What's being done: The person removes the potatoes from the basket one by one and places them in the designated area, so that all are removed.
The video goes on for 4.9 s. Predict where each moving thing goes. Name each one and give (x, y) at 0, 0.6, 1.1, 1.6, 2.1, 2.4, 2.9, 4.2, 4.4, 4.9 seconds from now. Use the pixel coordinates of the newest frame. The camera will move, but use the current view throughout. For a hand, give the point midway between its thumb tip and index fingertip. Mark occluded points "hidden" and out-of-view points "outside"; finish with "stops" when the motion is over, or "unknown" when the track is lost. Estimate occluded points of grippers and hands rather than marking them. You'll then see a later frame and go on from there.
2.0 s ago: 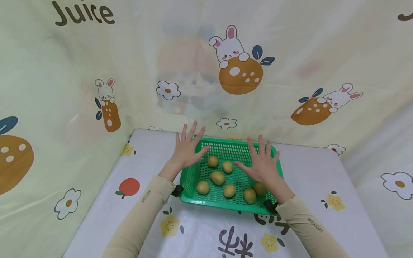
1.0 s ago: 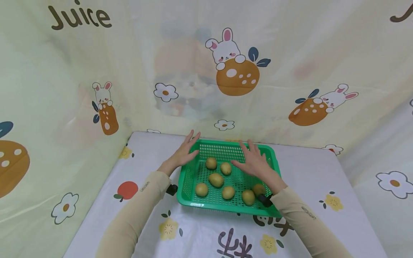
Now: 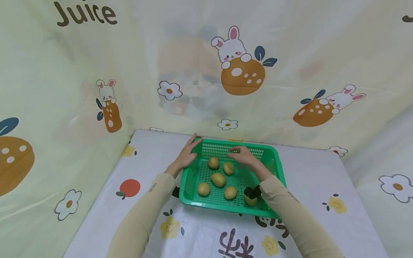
yellow potato: (228, 168) (227, 169) (224, 170) (223, 160) (231, 154) (238, 154) (255, 155) (298, 165) (299, 168) (304, 179)
right hand: (234, 152) (230, 162) (230, 164) (230, 155) (237, 149) (245, 149) (262, 149) (302, 159) (304, 163) (308, 174)

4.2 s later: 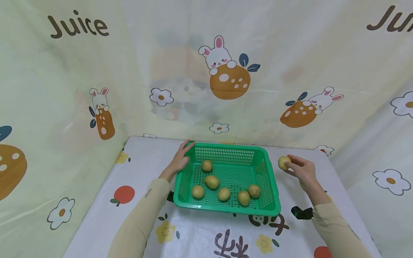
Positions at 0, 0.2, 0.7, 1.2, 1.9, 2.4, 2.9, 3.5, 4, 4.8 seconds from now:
yellow potato: (285, 163) (286, 166) (291, 177) (290, 182) stops
right hand: (290, 158) (292, 162) (297, 172) (296, 177) (298, 169) (286, 157) (271, 149) (248, 153) (229, 166) (218, 175)

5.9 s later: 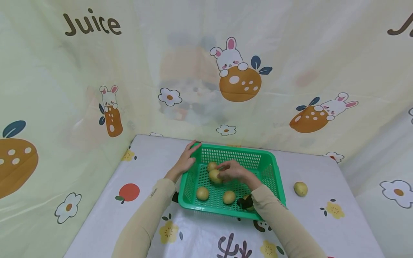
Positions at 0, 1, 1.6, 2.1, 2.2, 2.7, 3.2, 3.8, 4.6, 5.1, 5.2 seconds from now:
large oval yellow potato: (216, 176) (218, 164) (219, 163) (220, 164) (221, 164) (234, 168) (251, 166) (278, 171) (292, 194) (291, 199) (291, 199)
right hand: (223, 171) (227, 160) (229, 161) (230, 162) (231, 162) (243, 165) (260, 164) (286, 169) (300, 192) (298, 197) (297, 196)

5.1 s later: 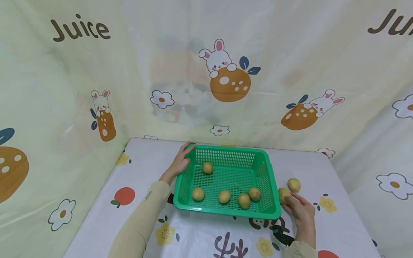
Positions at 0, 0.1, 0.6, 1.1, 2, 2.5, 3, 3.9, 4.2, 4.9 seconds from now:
round brownish potato: (207, 168) (207, 168) (207, 168) (207, 168) (207, 168) (207, 168) (207, 168) (205, 168) (204, 168) (201, 160)
right hand: (291, 193) (291, 193) (296, 191) (298, 173) (261, 153) (229, 154) (216, 156) (212, 162) (211, 162) (210, 156)

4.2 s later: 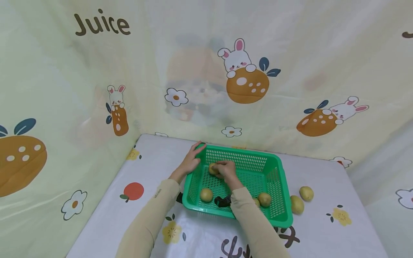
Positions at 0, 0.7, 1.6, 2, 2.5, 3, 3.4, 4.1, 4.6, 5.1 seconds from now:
round brownish potato: (214, 169) (212, 161) (234, 158) (246, 159) (263, 162) (280, 167) (294, 176) (306, 197) (313, 204) (314, 213)
right hand: (221, 163) (221, 157) (243, 155) (255, 156) (273, 159) (289, 164) (303, 172) (314, 192) (319, 199) (320, 208)

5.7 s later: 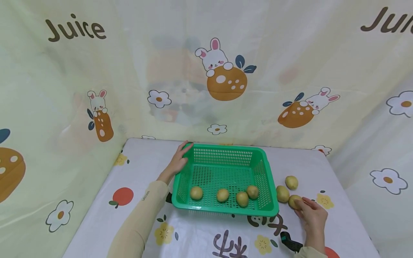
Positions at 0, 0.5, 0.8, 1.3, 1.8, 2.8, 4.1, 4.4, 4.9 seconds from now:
round yellow potato: (196, 193) (196, 193) (196, 193) (196, 193) (196, 193) (196, 193) (196, 193) (195, 185) (201, 170)
right hand: (301, 196) (308, 189) (302, 177) (275, 159) (234, 156) (203, 176) (201, 186) (202, 179) (209, 165)

